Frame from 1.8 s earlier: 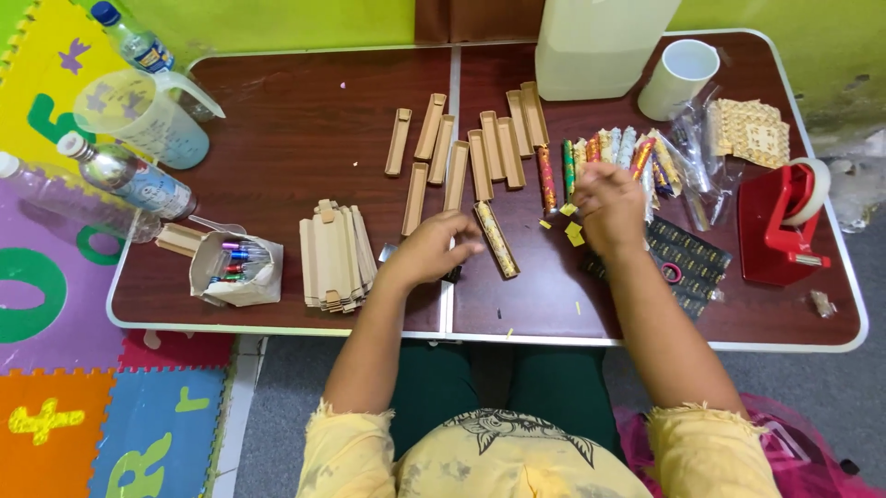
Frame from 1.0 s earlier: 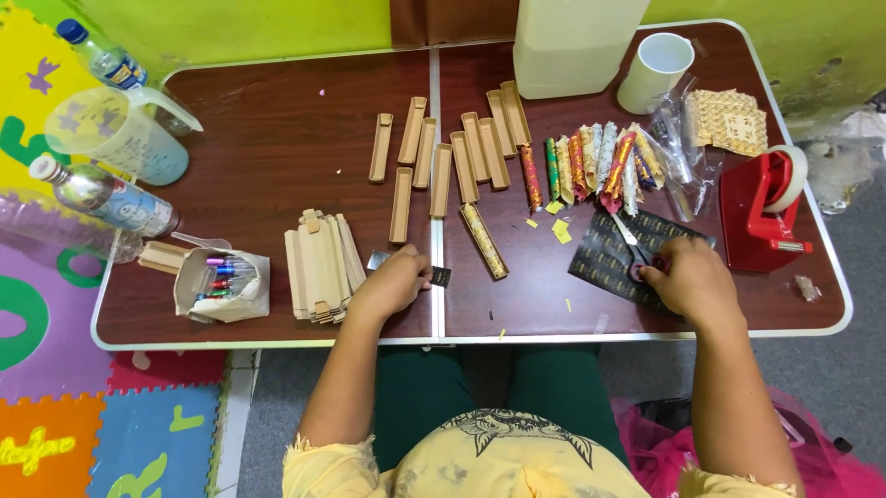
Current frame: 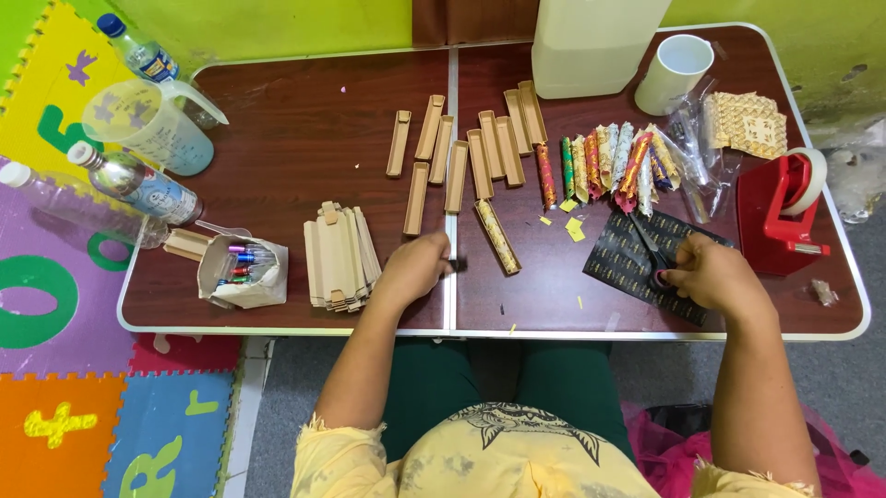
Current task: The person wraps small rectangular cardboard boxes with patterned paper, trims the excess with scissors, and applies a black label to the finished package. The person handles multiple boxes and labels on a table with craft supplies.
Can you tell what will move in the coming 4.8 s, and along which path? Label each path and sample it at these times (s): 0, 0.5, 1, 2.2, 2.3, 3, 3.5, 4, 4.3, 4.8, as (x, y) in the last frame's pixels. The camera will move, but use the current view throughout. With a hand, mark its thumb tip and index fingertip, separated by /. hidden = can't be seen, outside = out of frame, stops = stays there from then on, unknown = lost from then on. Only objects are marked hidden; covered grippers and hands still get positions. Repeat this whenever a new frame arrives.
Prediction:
black and red scissors: (653, 253) (658, 249) (684, 150) outside outside (554, 43) (511, 84) (504, 87) (500, 95) (502, 95)
black label strip with yellow backing: (436, 263) (461, 140) (475, 101) (523, 94) (522, 91) (447, 94) (412, 97) (430, 96) stops
left hand: (447, 266)/(443, 264) (449, 107)/(454, 120) (475, 75)/(477, 79) (543, 140)/(532, 152) (580, 135)/(557, 154) (496, 90)/(513, 112) (460, 84)/(484, 102) (479, 84)/(499, 100) (481, 83)/(497, 106) (486, 82)/(495, 109)
right hand: (665, 277)/(681, 268) (683, 276)/(697, 273) (681, 203)/(698, 184) (603, 81)/(661, 42) (604, 79)/(664, 45) (527, 142)/(558, 84) (511, 179)/(509, 114) (505, 185)/(497, 116) (500, 191)/(495, 121) (504, 183)/(503, 120)

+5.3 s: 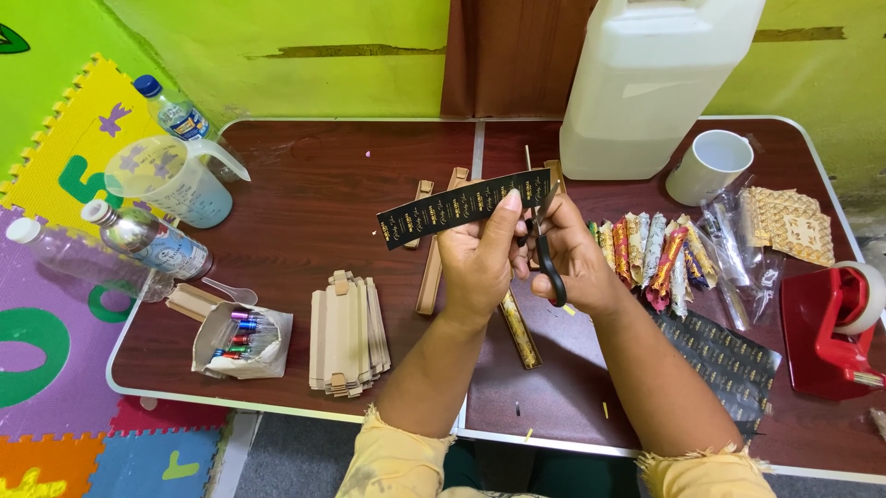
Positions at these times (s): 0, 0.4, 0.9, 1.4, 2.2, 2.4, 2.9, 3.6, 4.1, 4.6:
right hand: (530, 290)/(525, 217) (526, 283)/(521, 216) (525, 282)/(522, 214) (521, 278)/(523, 216) (518, 273)/(522, 217) (519, 271)/(522, 217) (515, 269)/(520, 220) stops

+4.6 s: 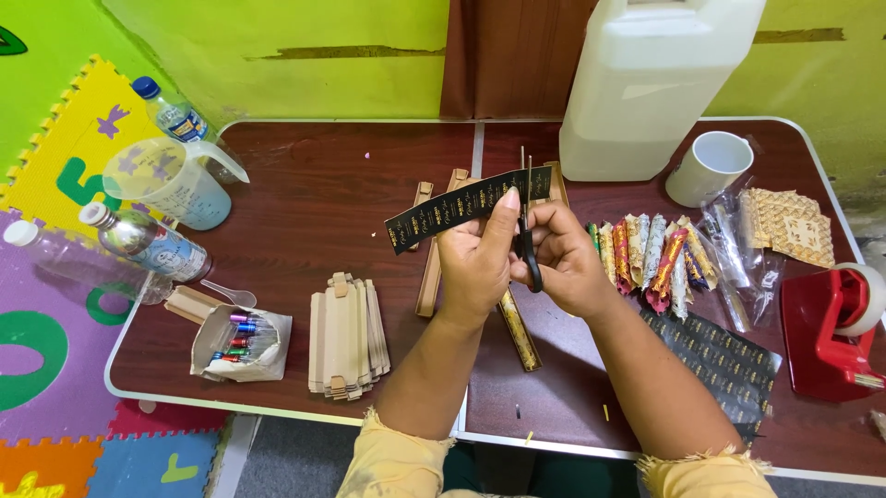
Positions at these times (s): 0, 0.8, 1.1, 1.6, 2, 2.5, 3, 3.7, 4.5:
black and red scissors: (526, 225) (515, 226) (516, 227) (512, 223) (511, 223) (510, 221) (495, 228) (701, 151) (633, 184)
black label strip with yellow backing: (467, 203) (456, 209) (462, 217) (462, 217) (459, 219) (454, 219) (423, 210) (562, 285) (570, 321)
left hand: (513, 195)/(522, 228) (487, 191)/(500, 142) (495, 198)/(507, 146) (497, 194)/(513, 152) (499, 189)/(512, 150) (501, 184)/(508, 150) (482, 175)/(486, 150) (516, 255)/(526, 268) (542, 213)/(540, 198)
right hand: (510, 268)/(519, 226) (506, 267)/(515, 228) (503, 266)/(511, 221) (504, 262)/(509, 213) (501, 261)/(506, 219) (502, 260)/(508, 218) (499, 270)/(504, 242) (665, 186)/(700, 161) (588, 219)/(613, 184)

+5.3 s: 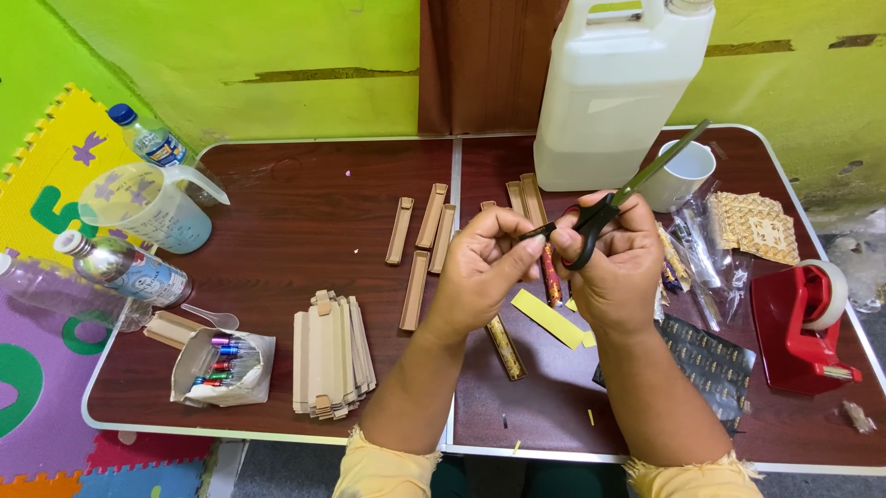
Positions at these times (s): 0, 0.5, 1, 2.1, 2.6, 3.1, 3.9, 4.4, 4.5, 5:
black and red scissors: (616, 202) (529, 243) (514, 250) (508, 239) (502, 249) (500, 248) stops
small black label piece: (537, 231) (485, 223) (483, 211) (471, 210) (481, 208) (482, 211) (486, 212) (480, 210) stops
left hand: (537, 243)/(538, 232) (487, 227)/(485, 229) (481, 217)/(474, 215) (457, 200)/(445, 198) (471, 207)/(459, 200) (475, 210)/(463, 210) (472, 209)/(465, 208) (473, 209)/(461, 204) stops
right hand: (555, 229)/(586, 203) (514, 292)/(516, 237) (503, 300)/(497, 243) (496, 287)/(499, 238) (490, 299)/(490, 240) (492, 298)/(492, 240) (493, 296)/(491, 242) (488, 291)/(489, 245) stops

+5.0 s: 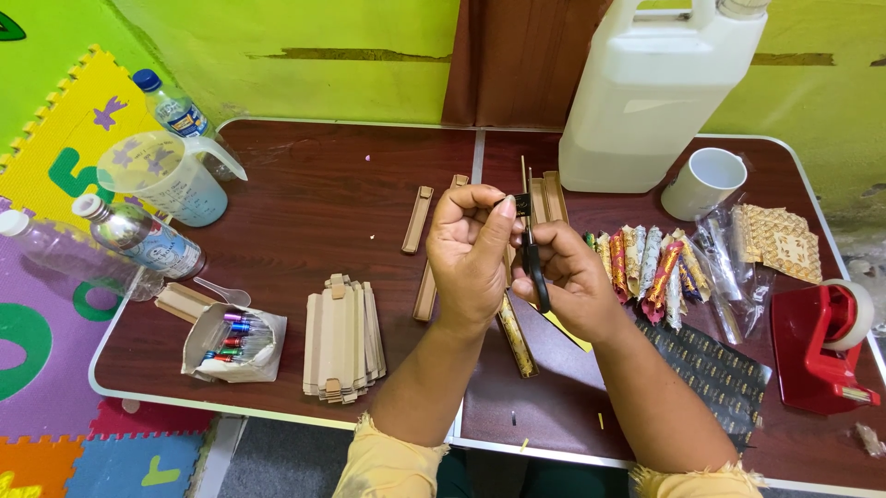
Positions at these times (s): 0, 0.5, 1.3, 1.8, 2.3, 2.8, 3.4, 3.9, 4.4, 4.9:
black and red scissors: (530, 239) (529, 239) (563, 217) (647, 214) (688, 204) (627, 214) (653, 209) (550, 234) (544, 244) (548, 243)
small black label piece: (518, 205) (517, 204) (518, 201) (576, 223) (575, 221) (558, 217) (572, 221) (514, 197) (536, 206) (540, 208)
left hand: (509, 204)/(497, 198) (508, 202)/(496, 197) (510, 200)/(498, 193) (567, 220)/(570, 206) (572, 223)/(580, 198) (553, 211)/(540, 205) (566, 224)/(552, 216) (506, 201)/(491, 202) (528, 206)/(511, 208) (536, 208)/(518, 210)
right hand: (515, 285)/(518, 241) (515, 281)/(519, 242) (531, 250)/(547, 218) (582, 224)/(623, 199) (616, 209)/(659, 191) (566, 232)/(604, 200) (591, 222)/(629, 197) (526, 285)/(535, 226) (530, 293)/(531, 228) (533, 291)/(532, 231)

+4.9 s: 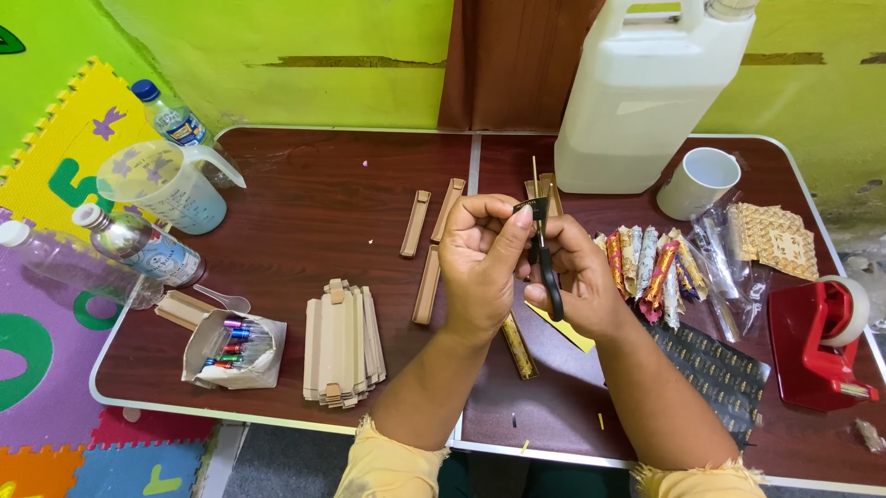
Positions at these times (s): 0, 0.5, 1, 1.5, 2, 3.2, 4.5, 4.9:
black and red scissors: (541, 243) (538, 242) (536, 240) (534, 238) (532, 235) (854, 410) (605, 357) (605, 365)
small black label piece: (532, 209) (529, 207) (525, 206) (521, 206) (517, 204) (482, 216) (506, 299) (502, 329)
left hand: (527, 209)/(509, 211) (523, 208)/(506, 210) (517, 210)/(501, 211) (513, 208)/(498, 209) (507, 204)/(494, 205) (482, 225)/(475, 206) (497, 294)/(500, 281) (496, 324)/(492, 318)
right hand: (527, 292)/(526, 232) (523, 288)/(524, 234) (517, 285)/(521, 237) (514, 282)/(520, 241) (514, 278)/(521, 239) (803, 416)/outside (626, 398)/(633, 385) (626, 396)/(626, 383)

